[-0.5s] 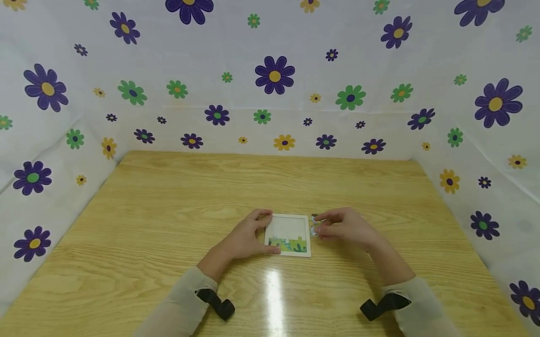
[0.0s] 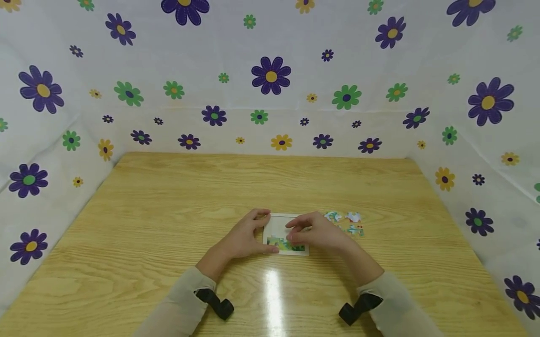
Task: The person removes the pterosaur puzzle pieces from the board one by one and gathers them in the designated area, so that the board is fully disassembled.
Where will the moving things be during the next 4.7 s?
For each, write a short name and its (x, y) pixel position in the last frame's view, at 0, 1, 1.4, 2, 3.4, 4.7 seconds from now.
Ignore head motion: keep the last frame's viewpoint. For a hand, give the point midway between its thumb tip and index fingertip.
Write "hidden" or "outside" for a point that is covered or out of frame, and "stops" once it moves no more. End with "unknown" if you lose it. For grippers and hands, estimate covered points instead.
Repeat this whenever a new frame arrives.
green puzzle corner piece with dark patch: (273, 242) (273, 241) (274, 240) (282, 240) (313, 249) hidden
right hand: (288, 230) (276, 237) (280, 235) (288, 232) (315, 243) (289, 241)

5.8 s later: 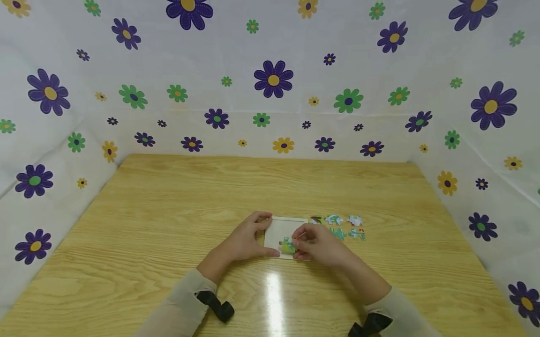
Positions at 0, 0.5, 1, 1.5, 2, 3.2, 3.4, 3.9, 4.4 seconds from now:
green and yellow puzzle edge piece: (288, 246) (308, 246) (331, 247) (333, 249) hidden hidden hidden hidden (336, 251)
green puzzle corner piece with leaf pattern: (299, 249) (299, 249) (299, 249) (299, 249) (299, 249) (299, 249) (304, 244) (332, 246) (354, 248)
right hand: (294, 240) (313, 239) (333, 242) (337, 246) (315, 241) (298, 243) (306, 237) (333, 240) (353, 243)

